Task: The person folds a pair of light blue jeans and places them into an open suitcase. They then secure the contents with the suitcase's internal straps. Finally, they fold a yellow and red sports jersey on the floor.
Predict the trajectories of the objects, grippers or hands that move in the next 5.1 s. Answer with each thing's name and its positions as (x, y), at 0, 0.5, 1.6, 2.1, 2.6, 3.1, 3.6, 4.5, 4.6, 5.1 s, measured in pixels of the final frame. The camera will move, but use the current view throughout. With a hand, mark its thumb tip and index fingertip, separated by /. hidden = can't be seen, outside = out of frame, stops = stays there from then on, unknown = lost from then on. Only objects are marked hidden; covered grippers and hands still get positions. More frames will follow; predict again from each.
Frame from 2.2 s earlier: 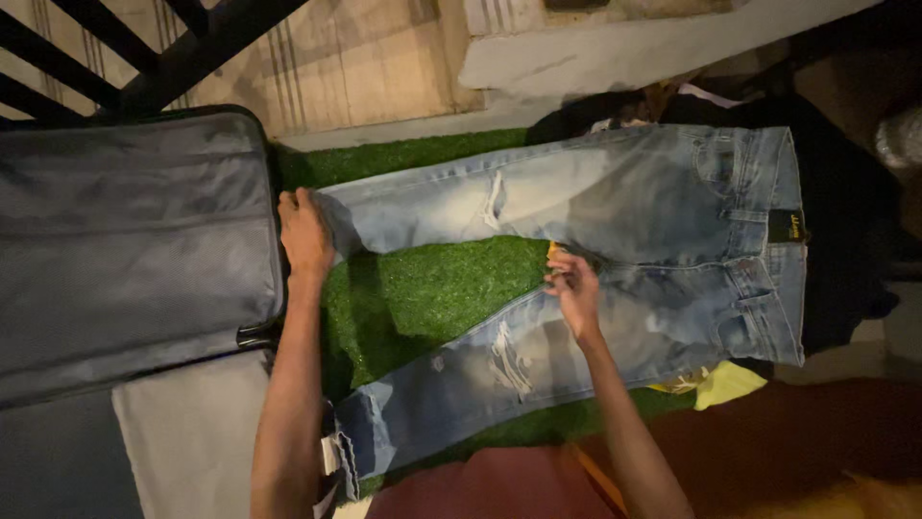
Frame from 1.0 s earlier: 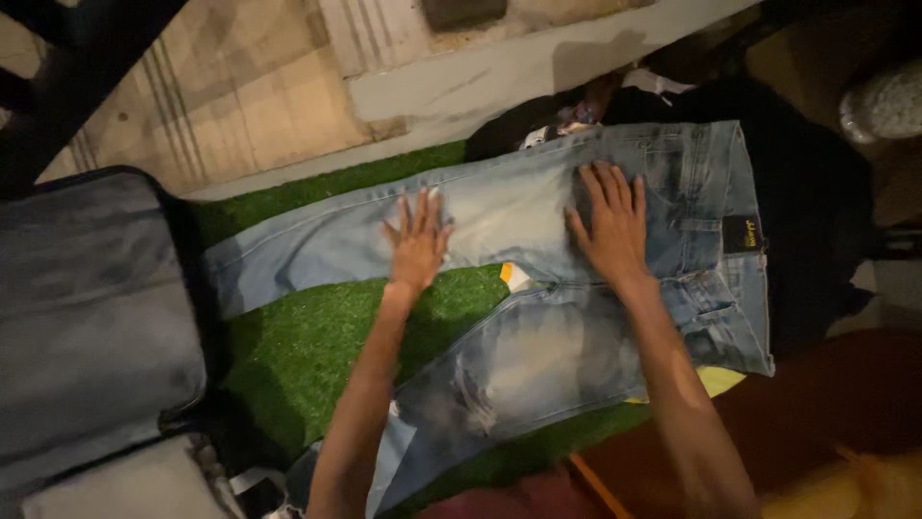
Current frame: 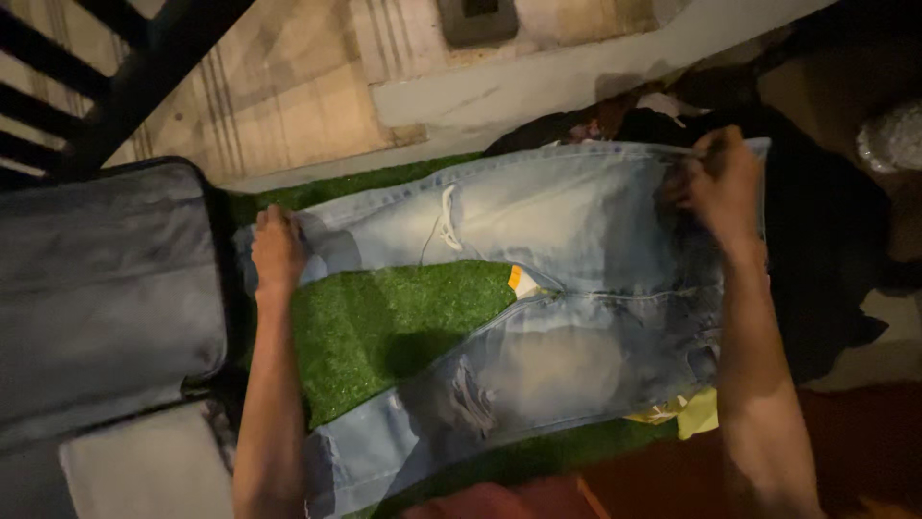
light blue jeans: (562, 259) (498, 341) (542, 408) (529, 379) (533, 396) (523, 390) (517, 386) (569, 328) (575, 324) (581, 328)
left hand: (291, 221)/(285, 216) (237, 409)/(221, 432) (380, 514)/outside (444, 398)/(434, 392) (480, 358)/(460, 342) (524, 310)/(506, 306) (530, 297)/(517, 306) (524, 277)/(518, 249) (517, 292)/(509, 267) (475, 354)/(464, 334)
right hand: (688, 163)/(697, 152) (754, 292)/(773, 314) (705, 346)/(738, 350) (709, 362)/(746, 355) (752, 363)/(787, 358) (697, 344)/(728, 328) (693, 340)/(710, 320) (800, 236)/(825, 218) (801, 227)/(824, 213) (743, 276)/(776, 248)

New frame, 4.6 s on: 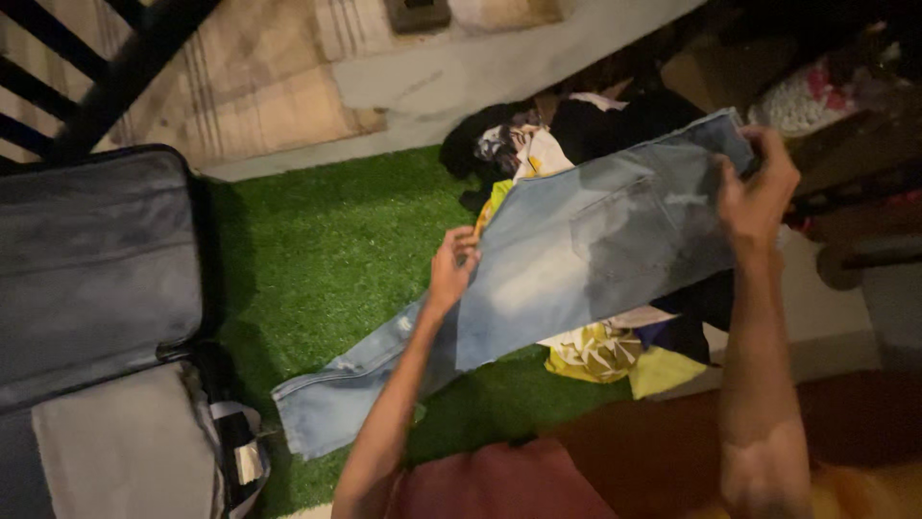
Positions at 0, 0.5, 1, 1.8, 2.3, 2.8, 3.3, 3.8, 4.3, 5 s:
light blue jeans: (526, 277) (528, 277) (517, 280) (500, 289) (494, 286) (497, 286) (498, 280) (489, 288) (509, 285) (514, 287)
left hand: (478, 255)/(470, 231) (436, 311)/(425, 293) (353, 373)/(339, 358) (286, 393)/(266, 385) (267, 416)/(249, 413) (281, 413)/(252, 400) (310, 383)/(296, 366) (307, 393)/(293, 374) (359, 431)/(354, 416) (364, 389)/(362, 378)
right hand: (722, 162)/(740, 145) (674, 215)/(697, 182) (563, 277)/(562, 249) (473, 354)/(469, 329) (463, 349)/(460, 324) (448, 360)/(444, 340) (416, 316)/(414, 312) (428, 323)/(429, 303) (499, 333)/(499, 338) (509, 350)/(513, 356)

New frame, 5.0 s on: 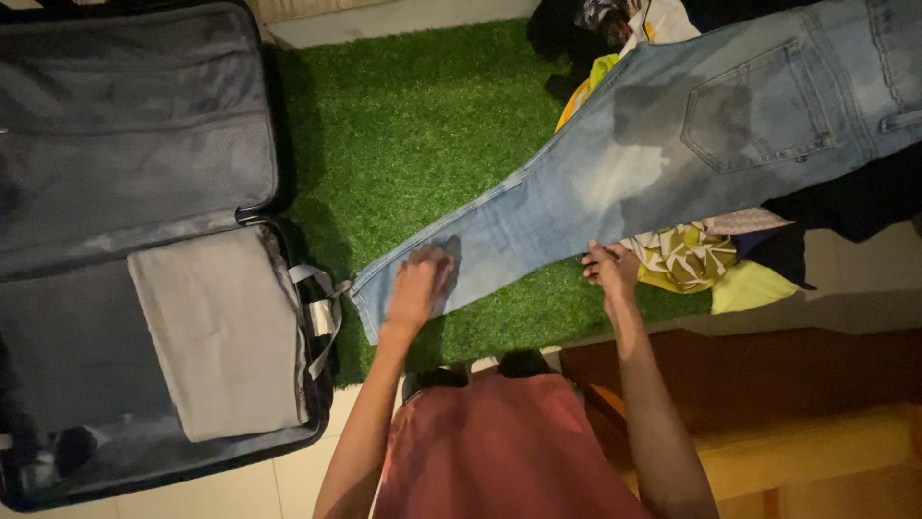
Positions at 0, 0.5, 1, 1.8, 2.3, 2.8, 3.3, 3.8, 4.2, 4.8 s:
light blue jeans: (612, 173) (602, 172) (582, 179) (594, 172) (621, 169) (629, 179) (635, 167) (639, 159) (619, 170) (633, 168)
left hand: (448, 268)/(445, 258) (427, 235)/(420, 217) (413, 276)/(391, 246) (372, 265)/(358, 256) (403, 256)/(384, 238) (562, 167)/(551, 147) (624, 80)/(611, 56) (619, 76)/(606, 69) (601, 113)/(602, 86) (612, 133)/(623, 108)
right hand: (592, 244)/(594, 251) (490, 249)/(495, 230) (453, 270)/(463, 224) (478, 259)/(480, 223) (610, 215)/(612, 193) (698, 175)/(749, 109) (801, 109)/(853, 43) (805, 37)/(818, 2) (710, 64)/(698, 39) (739, 71)/(715, 61)

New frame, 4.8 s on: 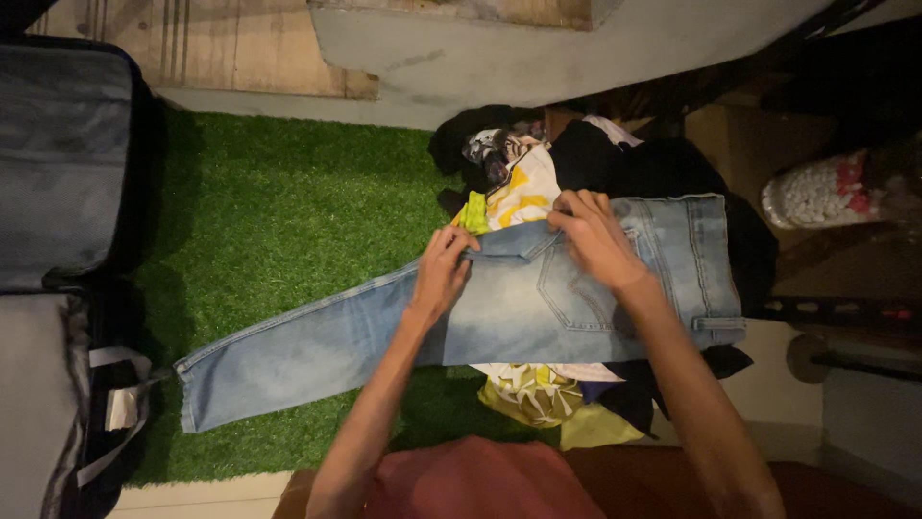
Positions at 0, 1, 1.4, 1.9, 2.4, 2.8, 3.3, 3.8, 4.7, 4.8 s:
light blue jeans: (475, 306) (479, 306) (498, 301) (491, 301) (483, 308) (439, 314) (399, 324) (385, 328) (391, 321) (391, 322)
left hand: (466, 265)/(474, 247) (517, 290)/(505, 242) (555, 298)/(545, 247) (551, 295)/(536, 247) (555, 293)/(524, 247) (537, 305)/(505, 272) (512, 335)/(497, 314) (489, 400)/(486, 388) (370, 326)/(367, 323) (370, 327)/(366, 327)
right hand: (572, 240)/(551, 227) (549, 277)/(520, 249) (689, 246)/(697, 220) (692, 252)/(719, 249) (679, 271)/(682, 259) (468, 314)/(473, 297) (399, 322)/(394, 300) (385, 319)/(395, 301) (524, 353)/(527, 324) (523, 356)/(526, 325)

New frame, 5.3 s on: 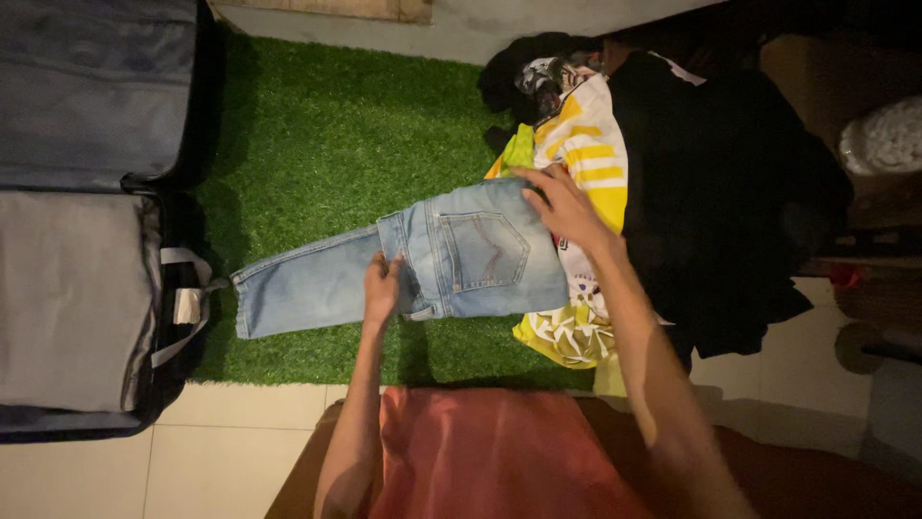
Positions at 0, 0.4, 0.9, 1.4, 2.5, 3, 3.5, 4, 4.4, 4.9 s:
light blue jeans: (429, 262) (421, 263) (415, 268) (419, 269) (425, 263) (449, 258) (389, 264) (342, 266) (338, 267) (335, 262)
left hand: (399, 257)/(398, 258) (389, 260)/(384, 263) (432, 255)/(400, 223) (433, 255)/(401, 222) (420, 269)/(406, 226) (453, 263)/(435, 226) (406, 254)/(427, 251) (287, 257)/(302, 260) (281, 261)/(288, 261) (321, 252)/(309, 218)
right hand: (528, 194)/(519, 173) (521, 194)/(531, 171) (494, 251)/(496, 206) (538, 231)/(552, 220) (521, 240)/(528, 223) (521, 233)/(529, 206) (369, 255)/(379, 233) (277, 284)/(292, 264) (372, 283)/(386, 247) (370, 240)/(377, 207)

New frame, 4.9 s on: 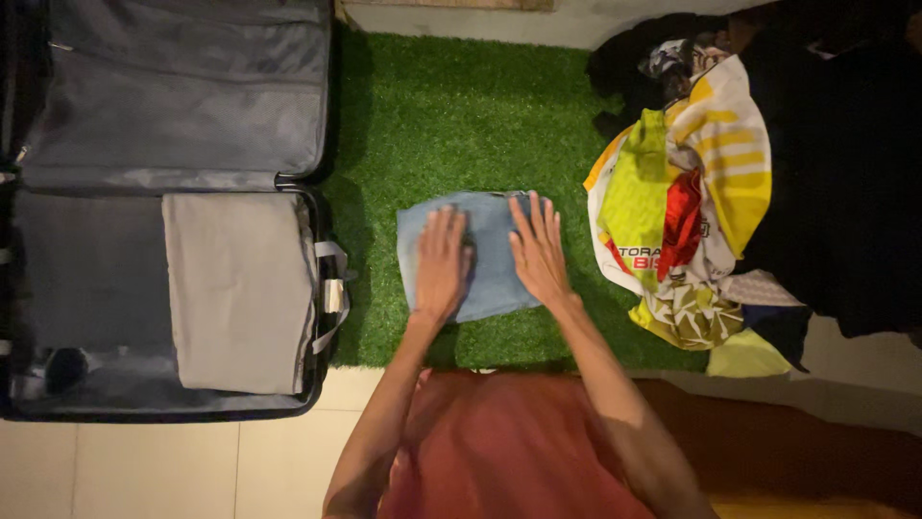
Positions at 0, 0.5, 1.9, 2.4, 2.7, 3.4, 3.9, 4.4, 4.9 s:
light blue jeans: (478, 255) (482, 254) (479, 251) (482, 255) (479, 256) (484, 262) (479, 257) (515, 273) (561, 411)
left hand: (465, 245)/(454, 212) (486, 257)/(472, 216) (469, 260)/(453, 225) (466, 250)/(443, 207) (433, 257)/(396, 234) (428, 260)/(419, 263) (430, 252)/(418, 259) (491, 278)/(489, 242) (503, 446)/(525, 405)
right hand: (512, 232)/(518, 198) (487, 241)/(497, 201) (518, 245)/(530, 214) (505, 232)/(528, 192) (508, 235)/(535, 193) (524, 247)/(561, 210) (529, 256)/(559, 224) (560, 269)/(617, 201) (559, 427)/(550, 384)

